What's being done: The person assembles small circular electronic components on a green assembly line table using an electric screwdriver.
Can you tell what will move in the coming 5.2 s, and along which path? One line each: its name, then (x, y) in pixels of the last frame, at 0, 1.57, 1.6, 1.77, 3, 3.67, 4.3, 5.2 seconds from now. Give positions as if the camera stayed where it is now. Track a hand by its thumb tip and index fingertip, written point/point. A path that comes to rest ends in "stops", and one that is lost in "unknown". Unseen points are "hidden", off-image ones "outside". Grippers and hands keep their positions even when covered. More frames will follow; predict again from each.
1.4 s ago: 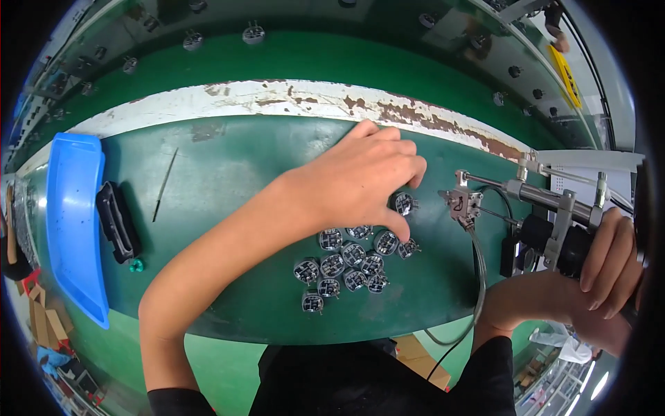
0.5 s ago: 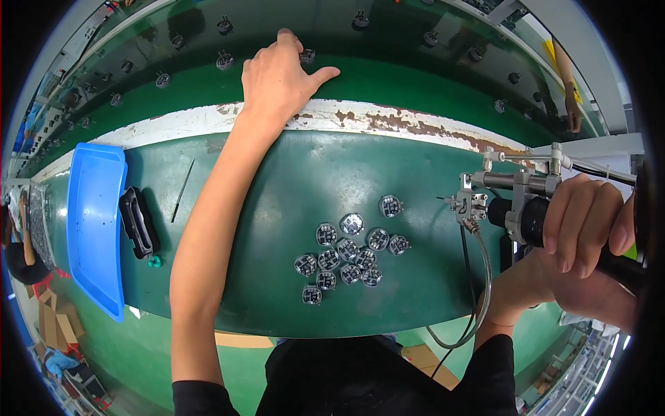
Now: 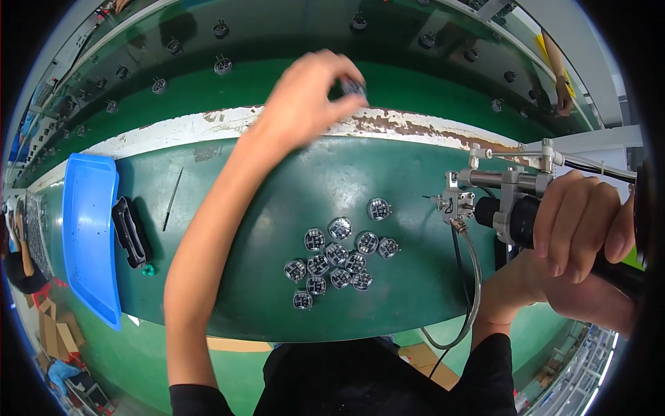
black and green electric screwdriver: (545, 224) (460, 177) (459, 176) (458, 177) (461, 181) (445, 178) (559, 192) (468, 189)
round grey electronic component: (351, 89) (394, 193) (394, 193) (393, 193) (388, 188) (387, 188) (369, 227) (369, 227)
round grey electronic component: (222, 66) (222, 66) (222, 66) (222, 66) (222, 66) (222, 66) (339, 57) (385, 195)
left hand: (351, 101)/(343, 85) (385, 207)/(412, 165) (385, 207)/(412, 164) (384, 207)/(411, 163) (382, 204)/(377, 176) (381, 204)/(375, 176) (350, 63)/(326, 50) (379, 214)/(381, 189)

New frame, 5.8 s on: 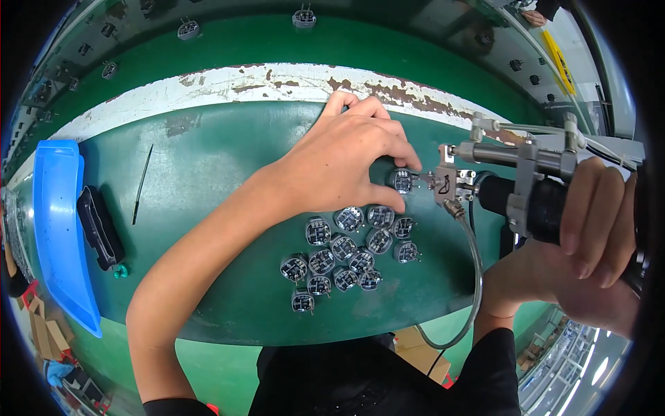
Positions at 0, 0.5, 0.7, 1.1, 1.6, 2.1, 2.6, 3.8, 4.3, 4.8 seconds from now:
black and green electric screwdriver: (556, 210) (567, 212) (566, 216) (559, 210) (541, 203) (529, 199) (537, 195) (555, 197) hidden hidden
round grey electronic component: (402, 181) (404, 186) (404, 186) (404, 186) (402, 181) (402, 181) (402, 180) (394, 176) (396, 203) (396, 203)
round grey electronic component: (188, 30) (188, 30) (188, 30) (188, 30) (188, 30) (188, 30) (188, 30) (188, 30) (188, 30) (390, 76)
left hand: (396, 199)/(400, 172) (401, 183)/(399, 176) (401, 180)/(399, 177) (398, 184)/(401, 170) (392, 195)/(397, 172) (390, 195)/(390, 172) (392, 196)/(386, 169) (389, 197)/(377, 165) (337, 37)/outside (336, 69)/(337, 45)

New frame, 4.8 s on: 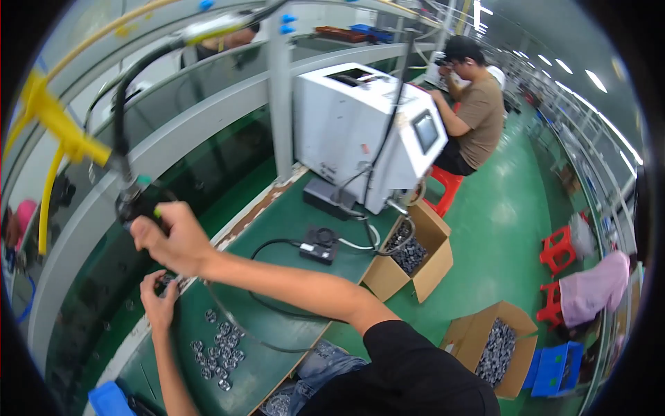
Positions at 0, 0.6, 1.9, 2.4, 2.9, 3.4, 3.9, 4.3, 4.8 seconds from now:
black and green electric screwdriver: (151, 211) (153, 263) (158, 274) (161, 266) (159, 263) (148, 229) (142, 246) (153, 217) (150, 248)
round grey electronic component: (163, 285) (210, 302) (204, 304) (203, 304) (202, 305) (201, 320) (202, 329) stops
round grey electronic component: (129, 301) (129, 301) (129, 301) (129, 301) (129, 301) (140, 288) (152, 274) (162, 264) (176, 317)
left hand: (173, 284)/(164, 275) (220, 313)/(212, 297) (220, 313)/(210, 298) (221, 313)/(211, 296) (220, 314)/(211, 297) (197, 330)/(196, 308) (162, 270)/(150, 260) (185, 252)/(175, 249) (221, 310)/(210, 294)
right hand: (130, 221)/(147, 243) (163, 224)/(142, 264) (159, 238)/(141, 268) (163, 224)/(145, 260) (160, 224)/(150, 259) (121, 244)/(148, 264) (124, 255)/(152, 261) (142, 222)/(153, 241) (157, 211)/(147, 252)

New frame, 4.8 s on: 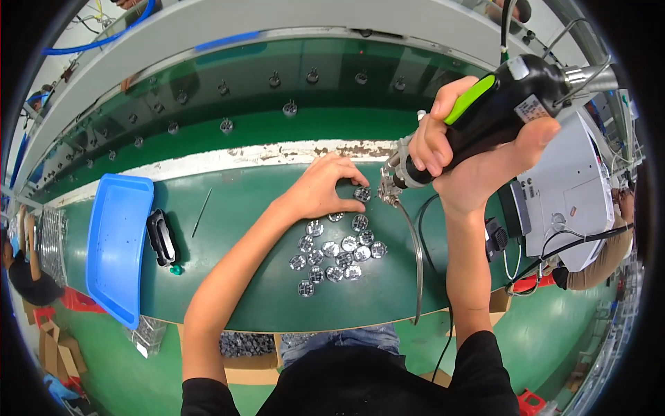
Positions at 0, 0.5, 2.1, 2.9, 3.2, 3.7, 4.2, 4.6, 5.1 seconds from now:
black and green electric screwdriver: (480, 120) (446, 126) (419, 116) (447, 142) (444, 140) (497, 158) (494, 123) (466, 134) (451, 139)
round grey electronic component: (336, 215) (336, 215) (336, 215) (336, 215) (336, 215) (331, 227) (308, 242) stops
round grey electronic component: (362, 194) (362, 200) (365, 199) (366, 200) (366, 199) (359, 207) (353, 234) stops
round grey electronic component: (226, 126) (226, 126) (226, 126) (226, 126) (226, 126) (226, 126) (315, 121) (366, 210) (368, 212)
round grey electronic component: (315, 229) (315, 229) (315, 229) (315, 229) (315, 229) (314, 231) (291, 239) stops
round grey electronic component: (306, 243) (306, 243) (306, 243) (306, 243) (306, 243) (305, 245) (290, 256) stops
left hand: (362, 212)/(364, 188) (365, 215)/(364, 196) (366, 216)/(359, 198) (364, 215)/(369, 196) (365, 215)/(369, 196) (354, 221)/(365, 197) (321, 125)/(306, 116) (365, 225)/(367, 205) (369, 222)/(370, 202)
right hand: (573, 134)/(437, 109) (547, 127)/(413, 116) (503, 106)/(388, 115) (545, 150)/(416, 134) (541, 145)/(413, 133) (608, 186)/(485, 123) (587, 124)/(461, 95) (581, 141)/(444, 100) (568, 162)/(421, 129)

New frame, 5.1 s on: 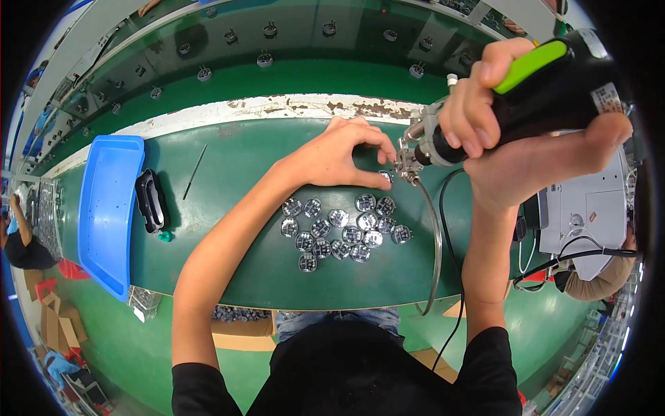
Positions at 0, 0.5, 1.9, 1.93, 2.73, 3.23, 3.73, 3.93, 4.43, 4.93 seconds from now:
black and green electric screwdriver: (509, 104) (521, 111) (530, 133) (531, 134) (527, 129) (522, 120) (528, 120) (504, 111) (482, 103) (474, 99)
left hand: (383, 189)/(385, 166) (383, 171)/(382, 156) (385, 168)/(382, 160) (385, 168)/(383, 161) (382, 171)/(382, 164) (382, 169)/(382, 161) (383, 186)/(382, 159) (377, 193)/(372, 169) stops

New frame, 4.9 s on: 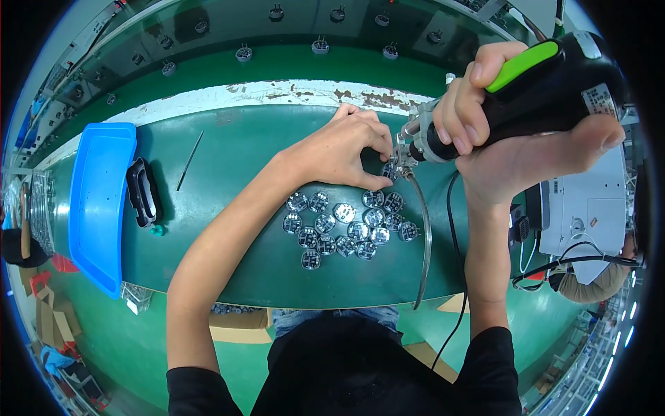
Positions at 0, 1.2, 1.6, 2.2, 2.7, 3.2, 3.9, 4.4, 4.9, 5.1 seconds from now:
black and green electric screwdriver: (504, 102) (512, 125) (497, 110) (558, 127) (529, 129) (497, 114) (529, 141) (505, 127) stops
round grey electronic component: (392, 171) (381, 169) (381, 168) (373, 202) stops
round grey electronic component: (320, 46) (320, 46) (320, 46) (374, 51) (390, 169) (379, 170) (375, 169) stops
left hand: (383, 188)/(378, 165) (380, 185)/(368, 158) (381, 184)/(368, 158) (381, 59)/(364, 40) (372, 181)/(382, 159) (375, 190)/(378, 161) stops
right hand: (621, 157)/(474, 72) (627, 236)/(500, 107) (629, 203)/(470, 76) unknown

